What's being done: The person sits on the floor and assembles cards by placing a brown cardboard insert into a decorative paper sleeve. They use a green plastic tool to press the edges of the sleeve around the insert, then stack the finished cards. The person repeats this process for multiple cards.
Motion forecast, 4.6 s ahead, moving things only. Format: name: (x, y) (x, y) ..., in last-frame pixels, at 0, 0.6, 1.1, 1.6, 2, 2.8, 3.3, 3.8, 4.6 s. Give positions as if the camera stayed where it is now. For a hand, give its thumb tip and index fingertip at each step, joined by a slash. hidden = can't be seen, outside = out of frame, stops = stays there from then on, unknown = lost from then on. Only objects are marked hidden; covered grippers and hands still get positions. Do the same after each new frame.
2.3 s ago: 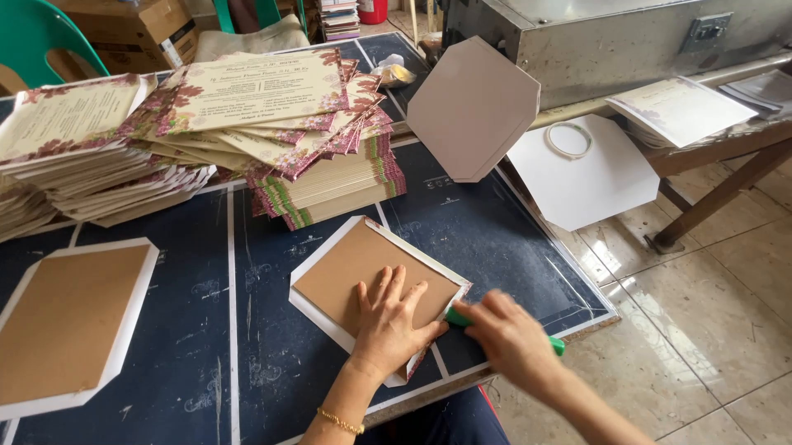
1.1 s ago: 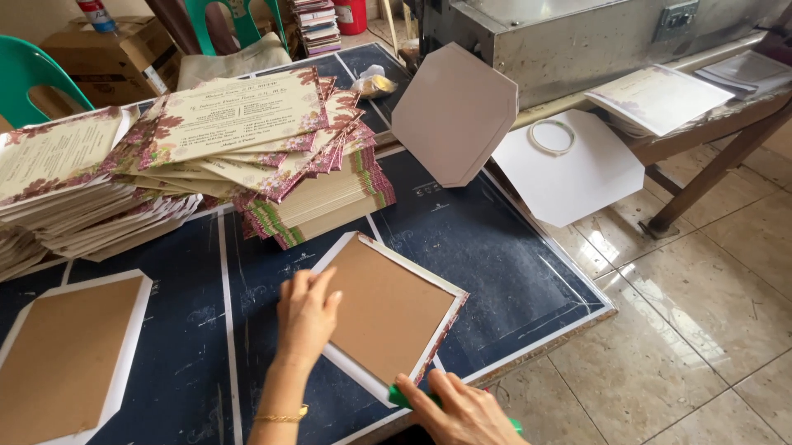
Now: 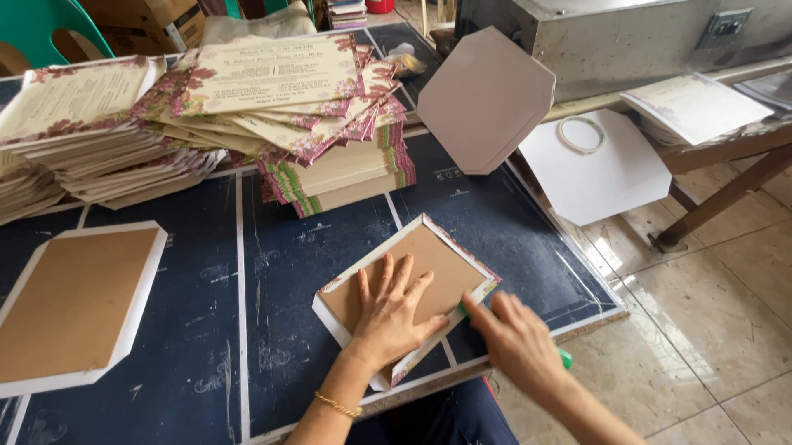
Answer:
green plastic folding tool: (514, 334) (503, 343) (511, 405) (513, 334) (521, 325) (519, 311) (483, 358) (426, 435) (471, 344)
floral card with cardboard insert: (403, 300) (403, 299) (429, 325) (423, 315) (400, 277) (397, 275) (413, 301) (357, 317) (363, 320)
left hand: (446, 319)/(431, 273) (385, 334)/(414, 315) (402, 345)/(385, 316) (470, 398)/(450, 351) (459, 315)/(438, 273) (415, 334)/(424, 303) (485, 397)/(461, 338) (315, 378)/(257, 331) (363, 351)/(322, 277)
right hand: (486, 326)/(467, 295) (489, 328)/(472, 287) (501, 399)/(470, 382) (497, 367)/(500, 344) (487, 313)/(476, 288) (491, 291)/(483, 269) outside outside/(404, 412) (442, 349)/(423, 328)

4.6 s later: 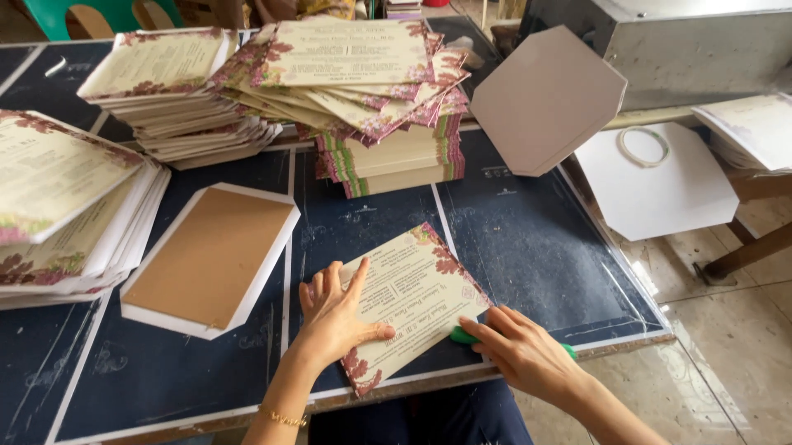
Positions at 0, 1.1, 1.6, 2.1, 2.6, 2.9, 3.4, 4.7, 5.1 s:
green plastic folding tool: (510, 344) (591, 296) (594, 296) (609, 322) (542, 325) (532, 330) (467, 388) (548, 326) (549, 355)
floral card with cardboard insert: (398, 307) (368, 68) stops
floral card with cardboard insert: (213, 257) (228, 258) (464, 317) (436, 285) (437, 284) (439, 281) (439, 280) (437, 275) (437, 273)
left hand: (398, 335)/(365, 258) (221, 251)/(177, 242) (445, 318)/(473, 297) (495, 322)/(474, 295) (495, 315)/(471, 295) (446, 357)/(442, 312) (411, 308)/(427, 298) (506, 330)/(486, 275) (497, 330)/(486, 277)
right hand: (479, 344)/(462, 321) (556, 275)/(563, 261) (565, 276)/(565, 254) (580, 299)/(582, 276) (521, 315)/(507, 283) (524, 321)/(502, 283) (451, 379)/(432, 342) (535, 323)/(525, 304) (520, 348)/(508, 308)

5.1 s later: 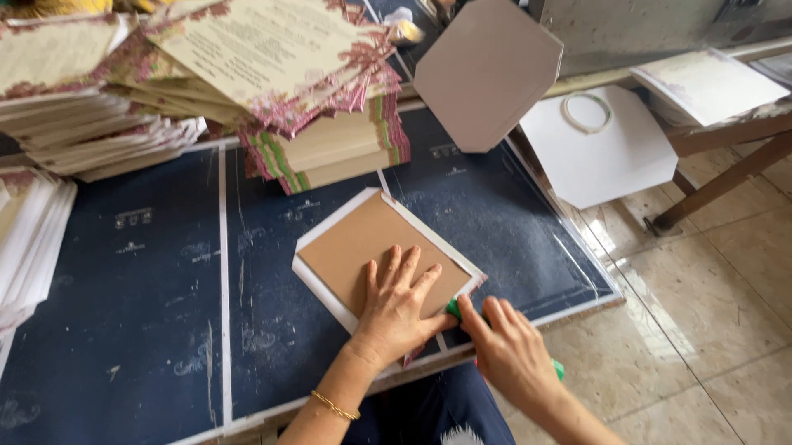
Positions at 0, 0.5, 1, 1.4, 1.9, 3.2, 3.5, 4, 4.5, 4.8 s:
green plastic folding tool: (505, 340) (510, 318) (466, 402) (561, 363) (507, 361) (426, 392) (522, 390) (500, 325) (519, 296) (481, 339)
floral card with cardboard insert: (385, 269) (384, 273) (401, 290) (412, 325) (390, 290) (395, 277) (424, 308) (410, 299) (391, 260) (391, 256)
left hand: (453, 320)/(438, 266) (411, 343)/(414, 300) (349, 272)/(346, 249) (425, 366)/(430, 370) (450, 332)/(430, 273) (355, 262)/(364, 238) (442, 405)/(396, 331) (447, 396)/(433, 347) (435, 333)/(428, 287) (421, 341)/(411, 290)
right hand: (477, 336)/(461, 297) (474, 298)/(477, 276) (413, 402)/(427, 358) (531, 364)/(528, 340) (479, 357)/(455, 320) (404, 396)/(375, 356) (491, 381)/(484, 355) (481, 344)/(505, 333) (487, 285)/(481, 264) (459, 329)/(443, 300)

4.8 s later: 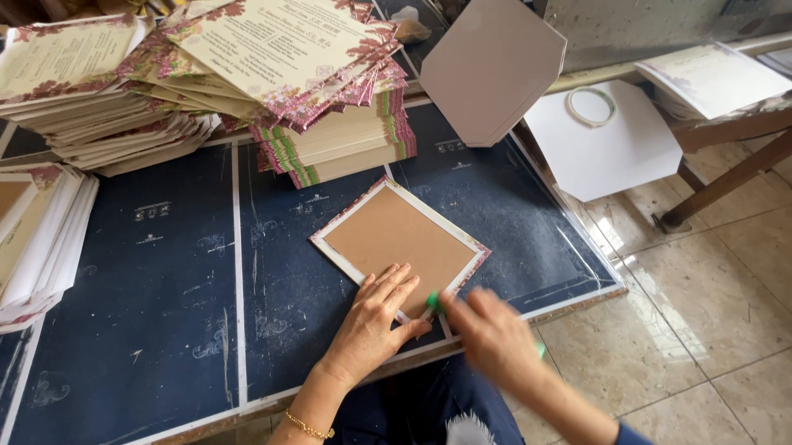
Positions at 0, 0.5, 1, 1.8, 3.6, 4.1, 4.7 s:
green plastic folding tool: (485, 325) hidden hidden (477, 302) (411, 208) (418, 212) (419, 210)
floral card with cardboard insert: (398, 248) (399, 246) (366, 271) (378, 288) (259, 23) stops
floral card with cardboard insert: (61, 58) (61, 58) (61, 58) (61, 58) (38, 46) (46, 46) (47, 48)
left hand: (427, 327)/(418, 278) (493, 329)/(463, 279) (307, 307)/(261, 265) (375, 306)/(344, 234) (119, 138)/(63, 90) (42, 80)/(58, 119) (55, 82)/(60, 93)
right hand: (464, 316)/(449, 288) (416, 424)/(420, 417) unknown

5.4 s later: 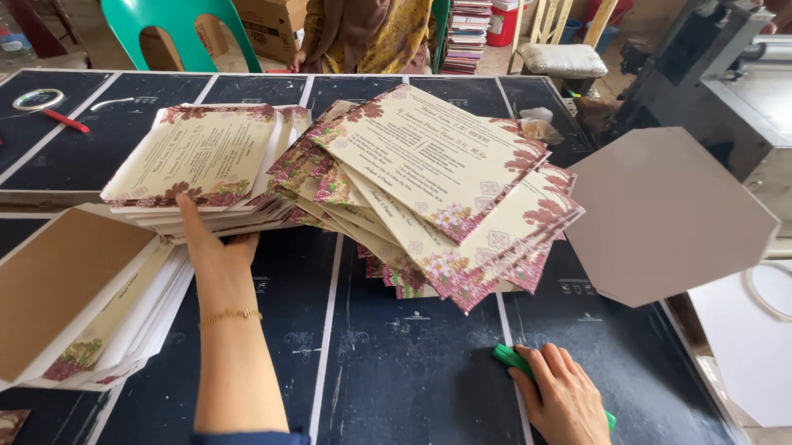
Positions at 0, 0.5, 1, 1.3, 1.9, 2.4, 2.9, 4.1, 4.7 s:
green plastic folding tool: (551, 386) (556, 393) (580, 432) outside outside outside outside outside outside
stack of unfolded floral cards: (204, 169) (198, 246) (221, 427) outside (237, 440) stops
floral card with cardboard insert: (196, 156) (182, 238) (206, 440) outside outside outside outside outside outside
left hand: (179, 193)/(204, 200) (202, 293)/(188, 305) outside outside unknown
right hand: (512, 372)/(519, 350) (516, 377)/(526, 367) (553, 423)/(542, 389) outside outside outside outside outside outside

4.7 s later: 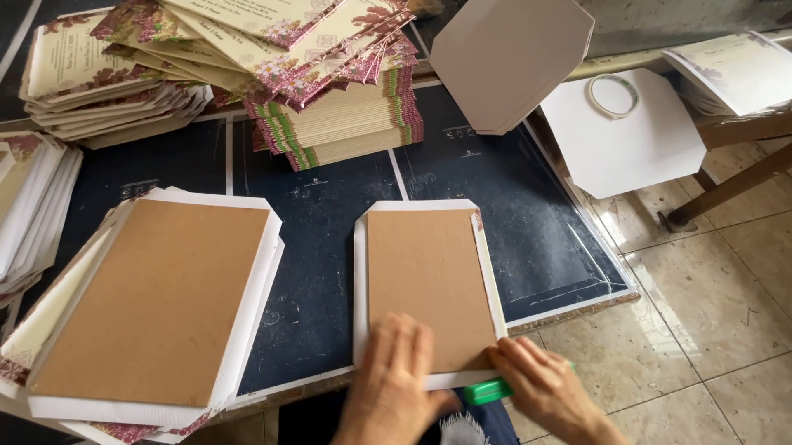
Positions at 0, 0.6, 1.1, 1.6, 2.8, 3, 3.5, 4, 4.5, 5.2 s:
green plastic folding tool: (507, 387) (522, 269) (515, 305) (476, 335) (430, 406) (519, 393) (560, 347) (552, 254) (486, 344) (499, 367)
floral card with cardboard insert: (427, 292) (416, 271) (413, 256) (412, 253) (406, 253) (425, 288) (446, 308) (424, 258) (428, 247) (429, 263)
left hand: (459, 403)/(426, 325) (465, 346)/(458, 285) (473, 313)/(453, 260) (438, 332)/(429, 279) (463, 229)/(461, 212) (450, 229)/(424, 207) (456, 379)/(451, 332) (476, 305)/(445, 242) (433, 323)/(420, 261) (372, 257)/(382, 234)
right hand: (514, 372)/(493, 350) (508, 286)/(507, 258) (520, 301)/(493, 264) (493, 336)/(452, 295) (434, 412)/(433, 381) (503, 383)/(490, 345) (544, 340)/(529, 329) (526, 268)/(530, 251) (476, 329)/(448, 292) (454, 377)/(456, 327)

